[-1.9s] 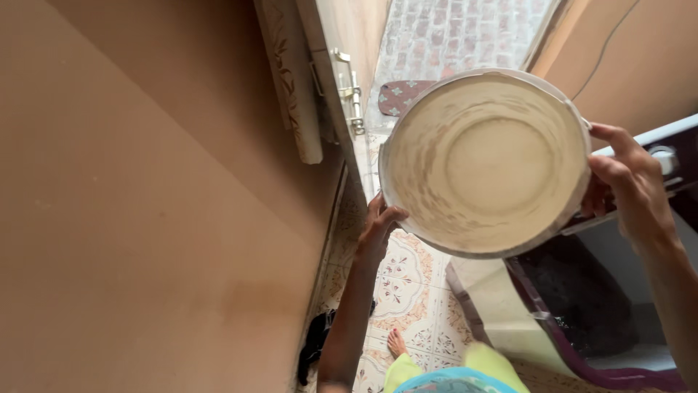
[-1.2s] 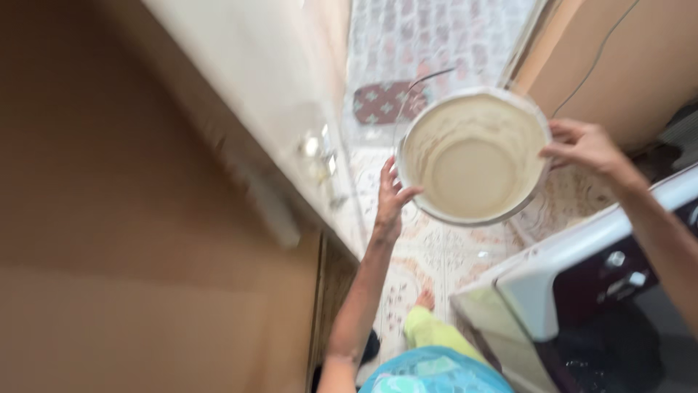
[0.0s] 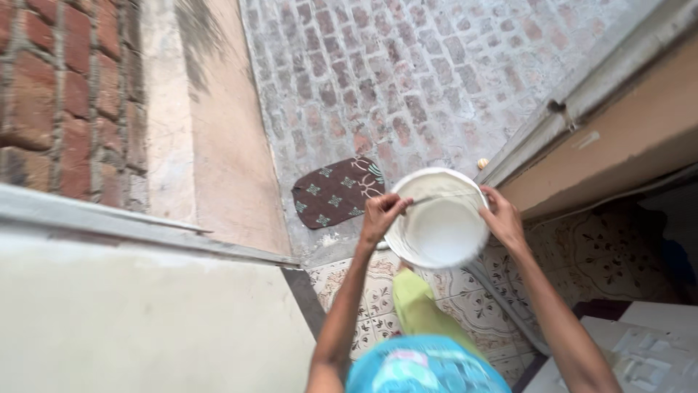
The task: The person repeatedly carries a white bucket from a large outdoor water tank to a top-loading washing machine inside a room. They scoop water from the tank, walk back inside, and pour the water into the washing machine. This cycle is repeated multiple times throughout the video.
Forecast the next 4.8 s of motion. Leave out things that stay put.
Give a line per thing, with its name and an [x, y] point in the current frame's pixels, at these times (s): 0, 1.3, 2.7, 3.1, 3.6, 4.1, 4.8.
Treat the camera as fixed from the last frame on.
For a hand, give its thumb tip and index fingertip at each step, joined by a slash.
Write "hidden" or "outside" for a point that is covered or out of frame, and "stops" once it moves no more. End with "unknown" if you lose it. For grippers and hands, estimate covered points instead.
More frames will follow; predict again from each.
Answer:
white plastic bucket: [436, 218] outside outside outside outside outside outside
left hand: [408, 200]/[404, 202] outside outside outside outside outside outside
right hand: [481, 207]/[484, 184] outside outside outside outside outside outside

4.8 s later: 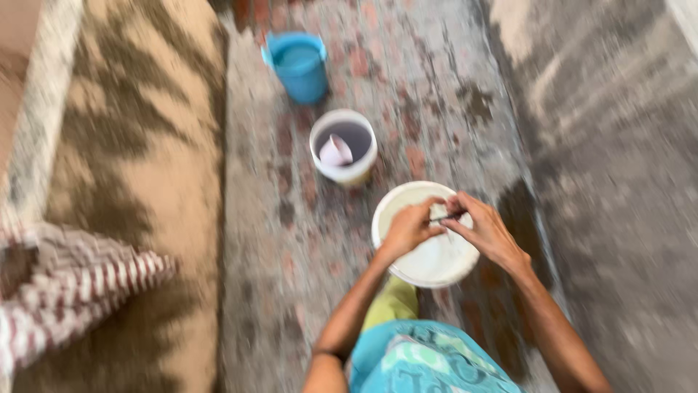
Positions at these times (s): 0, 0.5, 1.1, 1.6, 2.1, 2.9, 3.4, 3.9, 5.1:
white plastic bucket: [426, 235] [417, 22] outside outside outside outside outside outside outside
left hand: [447, 236]/[443, 209] [422, 13]/[417, 17] outside outside outside outside outside outside outside
right hand: [446, 227]/[451, 212] [441, 1]/outside outside outside outside outside outside outside outside

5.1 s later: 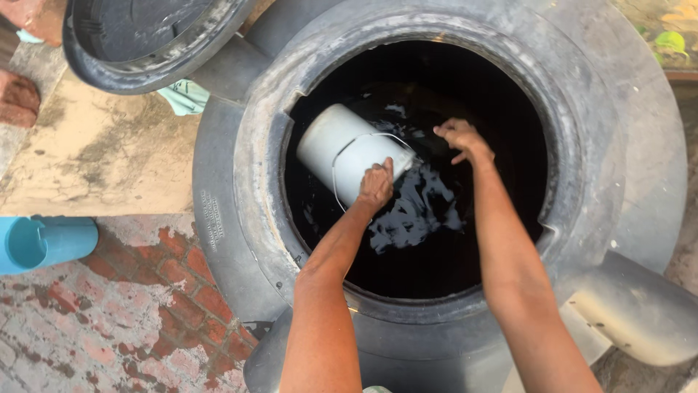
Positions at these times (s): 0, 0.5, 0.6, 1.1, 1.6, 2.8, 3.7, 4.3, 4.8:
white plastic bucket: [352, 156] [369, 184] [374, 182] [378, 208] [381, 214] [390, 182] [390, 245] outside outside
left hand: [386, 185]/[385, 166] [387, 197]/[387, 179] [387, 202]/[389, 179] [389, 216]/[392, 193] [397, 203]/[396, 181] [379, 169]/[373, 157] [203, 320]/[213, 280] outside outside
right hand: [435, 130]/[441, 130] [453, 106]/[473, 80] [462, 98]/[481, 72] [464, 131]/[470, 113] [434, 137]/[439, 145] [444, 170]/[417, 182] [675, 183]/[598, 193] outside outside

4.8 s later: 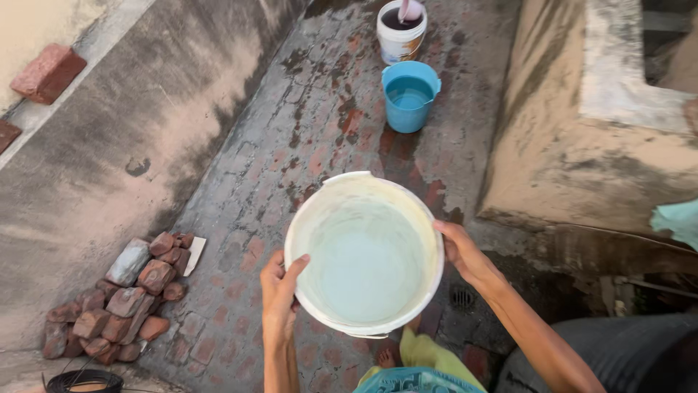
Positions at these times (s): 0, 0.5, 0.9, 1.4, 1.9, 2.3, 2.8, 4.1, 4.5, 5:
white plastic bucket: [364, 254] [272, 167] [252, 77] outside outside outside outside outside outside outside
left hand: [303, 261]/[303, 257] [236, 202]/[234, 204] [222, 106]/[219, 110] [231, 21]/[228, 22] outside outside outside outside outside outside
right hand: [440, 227]/[423, 238] [303, 108]/[306, 127] [271, 28]/[278, 46] outside outside outside outside outside outside outside

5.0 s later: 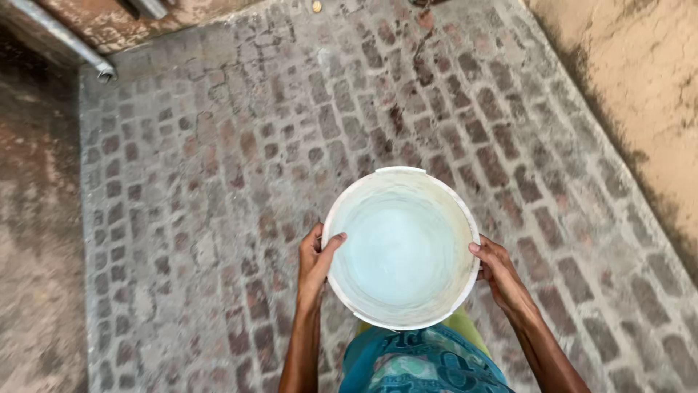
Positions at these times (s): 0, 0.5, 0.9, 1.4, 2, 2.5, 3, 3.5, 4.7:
white plastic bucket: [400, 249] [406, 33] outside outside outside outside outside outside outside
left hand: [342, 237]/[339, 238] [358, 31]/[357, 36] outside outside outside outside outside outside outside
right hand: [473, 248]/[460, 239] [463, 11]/[450, 31] outside outside outside outside outside outside outside

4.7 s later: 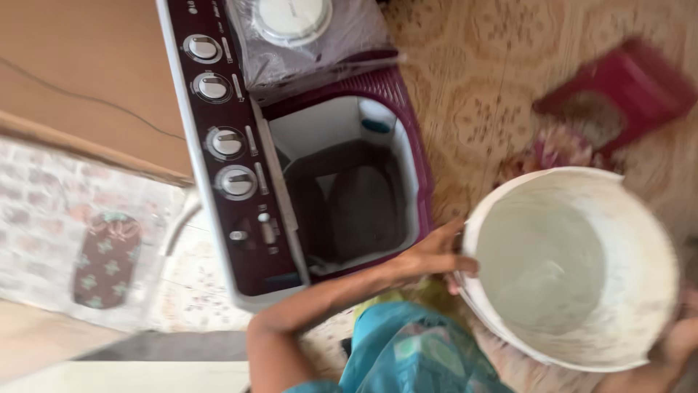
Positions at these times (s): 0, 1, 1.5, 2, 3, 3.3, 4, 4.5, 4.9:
white plastic bucket: [567, 269] [459, 107] [445, 98] [453, 89] [412, 92] [429, 90] [287, 107] outside [83, 302]
left hand: [473, 269]/[475, 233] [393, 165]/[402, 159] [394, 167]/[406, 162] [386, 164]/[396, 158] [384, 161]/[397, 155] [372, 160]/[381, 146] [287, 263]/[265, 233] outside outside/[69, 376]
right hand: [694, 277]/[647, 268] [529, 27]/[509, 59] [467, 7]/[470, 37] [403, 19]/[412, 40] [326, 77]/[337, 93] [368, 38]/[371, 61] outside/[308, 10] [99, 235]/[129, 273] [89, 191]/[117, 221]

